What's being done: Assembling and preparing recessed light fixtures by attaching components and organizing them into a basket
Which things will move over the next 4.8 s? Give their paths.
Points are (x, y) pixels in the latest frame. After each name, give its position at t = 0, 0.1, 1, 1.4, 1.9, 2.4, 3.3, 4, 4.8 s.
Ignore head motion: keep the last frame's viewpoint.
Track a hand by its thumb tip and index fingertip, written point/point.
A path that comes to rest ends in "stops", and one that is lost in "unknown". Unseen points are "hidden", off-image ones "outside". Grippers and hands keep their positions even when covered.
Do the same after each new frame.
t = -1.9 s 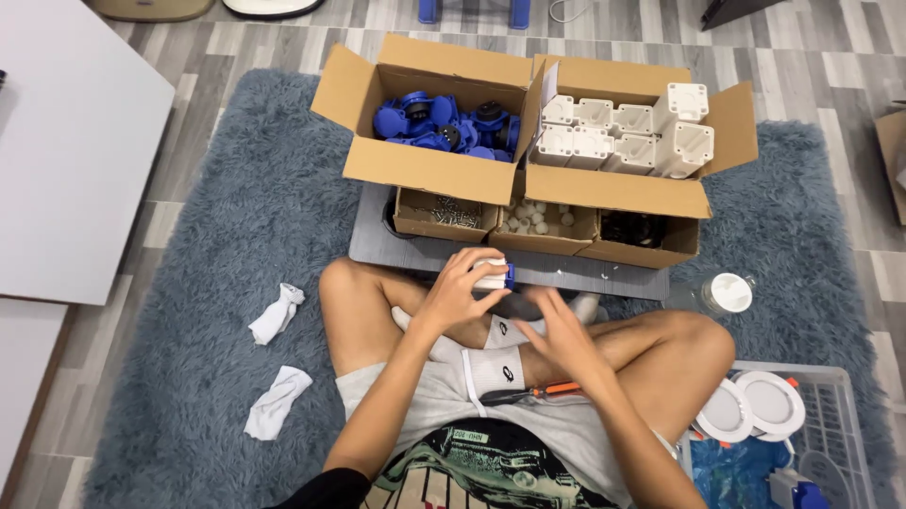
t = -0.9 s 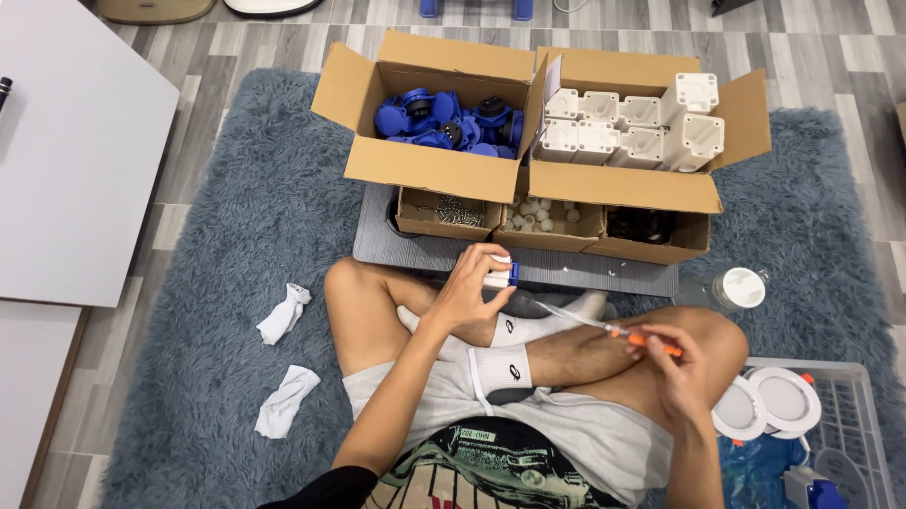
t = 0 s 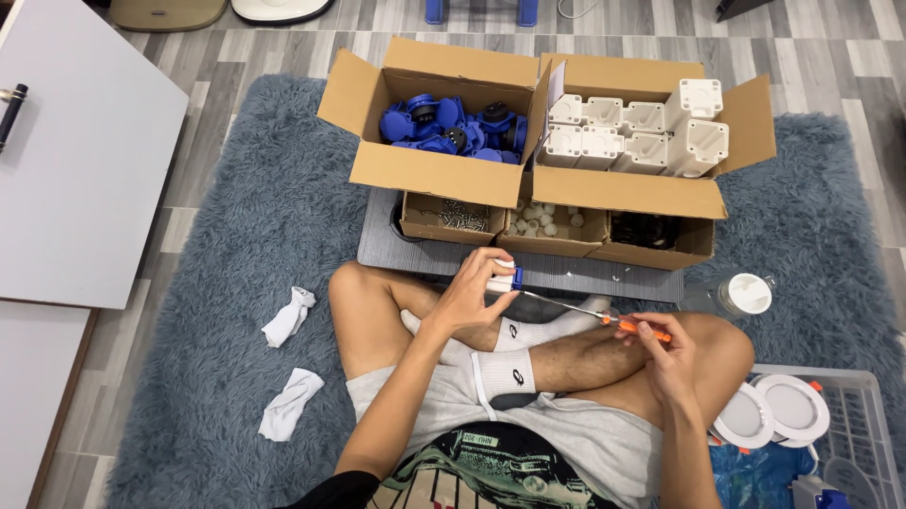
orange-handled screwdriver: (600, 315) (601, 316) (590, 315) (590, 308) (592, 311) (593, 308) (614, 307) (606, 300) (602, 291)
left hand: (516, 294)/(511, 275) (516, 293)/(511, 274) (508, 294)/(513, 262) (507, 294)/(512, 264) (510, 297)/(512, 264) (511, 296)/(513, 263) (519, 289)/(511, 259) (466, 221)/(466, 221) (508, 289)/(513, 254)
right hand: (643, 324)/(637, 314) (644, 323)/(637, 314) (631, 309)/(618, 310) (628, 311)/(617, 311) (628, 312)/(622, 308) (634, 300)/(619, 308) (646, 320)/(645, 309) (647, 313)/(643, 303) (651, 303)/(649, 292)

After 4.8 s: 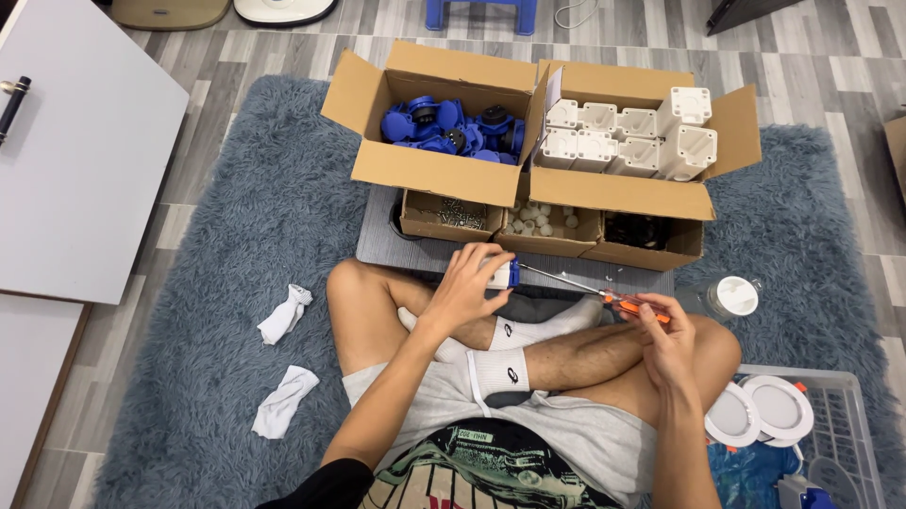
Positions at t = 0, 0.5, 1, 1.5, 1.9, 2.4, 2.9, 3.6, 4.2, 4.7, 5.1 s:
orange-handled screwdriver: (597, 293) (592, 293) (593, 298) (590, 301) (588, 303) (583, 305) (584, 303) (588, 302) (596, 304) (603, 302) (612, 289)
left hand: (505, 290)/(512, 255) (500, 295)/(513, 275) (511, 285)/(510, 279) (511, 284)/(510, 279) (509, 285)/(512, 274) (507, 289)/(512, 273) (504, 291)/(516, 265) (507, 291)/(515, 267) (519, 287)/(520, 266) (499, 245)/(496, 241) (493, 244)/(488, 240)
right hand: (645, 306)/(643, 295) (638, 303)/(634, 295) (641, 305)/(637, 298) (636, 305)/(631, 298) (626, 306)/(621, 299) (623, 295)/(611, 313) (620, 292)/(613, 314) (618, 295)/(610, 305) (632, 308)/(626, 305) (639, 305)/(630, 302) (649, 310)/(646, 293)

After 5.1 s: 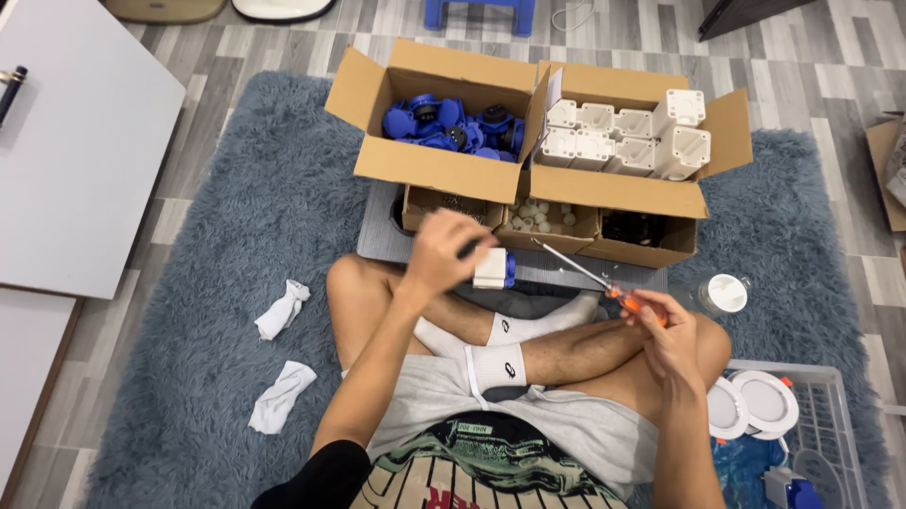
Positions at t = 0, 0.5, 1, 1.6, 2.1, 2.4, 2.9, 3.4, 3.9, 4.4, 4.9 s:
orange-handled screwdriver: (606, 286) (598, 285) (591, 296) (586, 295) (584, 296) (584, 301) (585, 303) (585, 304) (593, 304) (598, 305) (599, 297)
left hand: (491, 239)/(486, 236) (508, 282)/(511, 246) (514, 289)/(510, 273) (507, 278)/(507, 272) (507, 280)/(509, 274) (507, 282)/(513, 277) (503, 286)/(514, 278) (503, 287)/(513, 279) (509, 282)/(514, 275) (516, 280)/(519, 276) (462, 208)/(472, 205)
right hand: (642, 306)/(639, 289) (645, 298)/(637, 288) (639, 301)/(630, 294) (633, 299)/(624, 292) (620, 308)/(616, 291) (619, 300)/(610, 298) (620, 300)/(616, 286) (619, 301)/(611, 300) (629, 309)/(623, 303) stops

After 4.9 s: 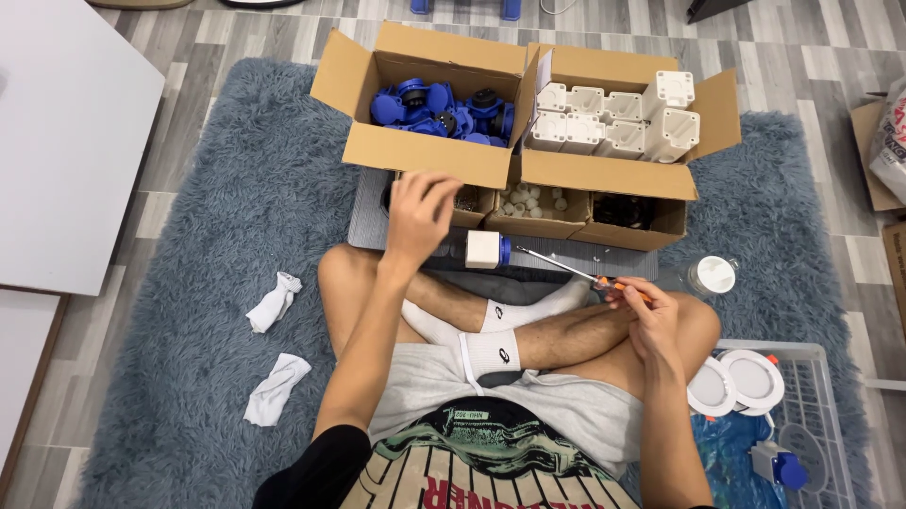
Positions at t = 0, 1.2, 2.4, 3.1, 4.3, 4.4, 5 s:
orange-handled screwdriver: (592, 279) (580, 279) (578, 281) (573, 284) (586, 283) (588, 282) (540, 350)
left hand: (453, 191)/(464, 187) (495, 272)/(501, 254) (500, 264)/(503, 256) (498, 263)/(505, 256) (504, 257)/(509, 248) (505, 255)/(512, 252) (444, 185)/(442, 183)
right hand: (627, 287)/(620, 279) (632, 283)/(623, 278) (623, 279)/(610, 277) (615, 275)/(598, 277) (624, 287)/(618, 283) (628, 287)/(620, 283) (559, 341)/(552, 337)

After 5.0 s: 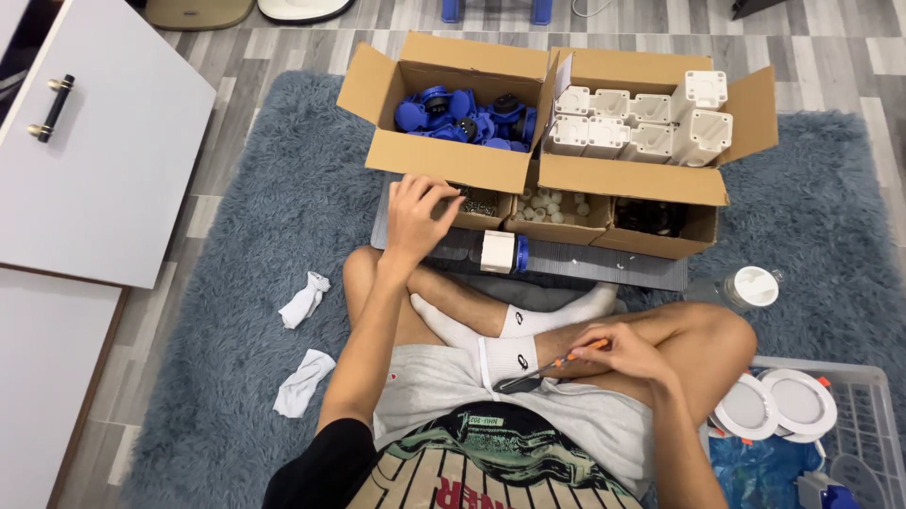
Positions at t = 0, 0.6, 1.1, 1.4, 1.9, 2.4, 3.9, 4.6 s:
orange-handled screwdriver: (555, 363) (540, 375) (542, 383) (542, 383) (542, 383) (542, 383) (551, 408) (555, 449)
blue and black socket insert: (521, 253) (517, 255) (509, 252) (499, 244) (528, 295) (530, 299) (445, 326) (449, 390)
left hand: (459, 197)/(457, 195) (500, 273)/(520, 245) (498, 273)/(521, 239) (495, 265)/(511, 237) (534, 320)/(536, 293) (532, 324)/(519, 299) (437, 314)/(454, 310) (476, 377)/(475, 375)
right hand: (577, 355)/(571, 350) (561, 376)/(552, 368) (557, 369)/(552, 363) (557, 365)/(552, 362) (552, 301)/(551, 279) (565, 287)/(560, 282) (564, 420)/(558, 402) (575, 449)/(572, 426)

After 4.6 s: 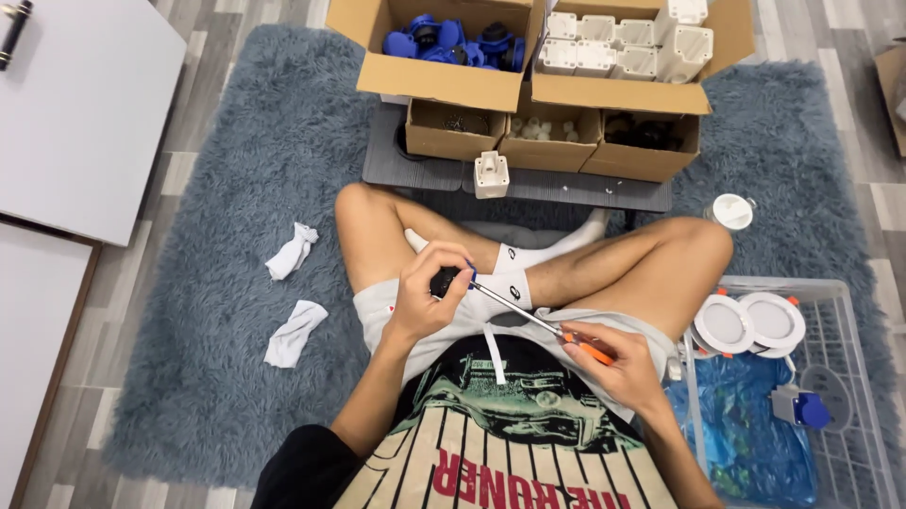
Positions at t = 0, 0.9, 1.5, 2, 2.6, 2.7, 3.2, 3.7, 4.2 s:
orange-handled screwdriver: (549, 328) (538, 348) (526, 346) (527, 345) (521, 341) stops
left hand: (474, 270)/(472, 270) (472, 287)/(460, 290) (472, 277)/(463, 288) (471, 276)/(464, 289) (463, 271)/(459, 283) (461, 272)/(457, 284) (468, 274)/(458, 282) (466, 265)/(458, 280) (465, 258)/(457, 272)
right hand: (566, 350)/(562, 328) (550, 354)/(551, 337) (546, 349)/(530, 358) (547, 339)/(530, 356) (535, 347)/(524, 353) (532, 353)/(524, 340) (533, 355)/(533, 337) (529, 345)/(529, 326) (536, 351)/(529, 341)

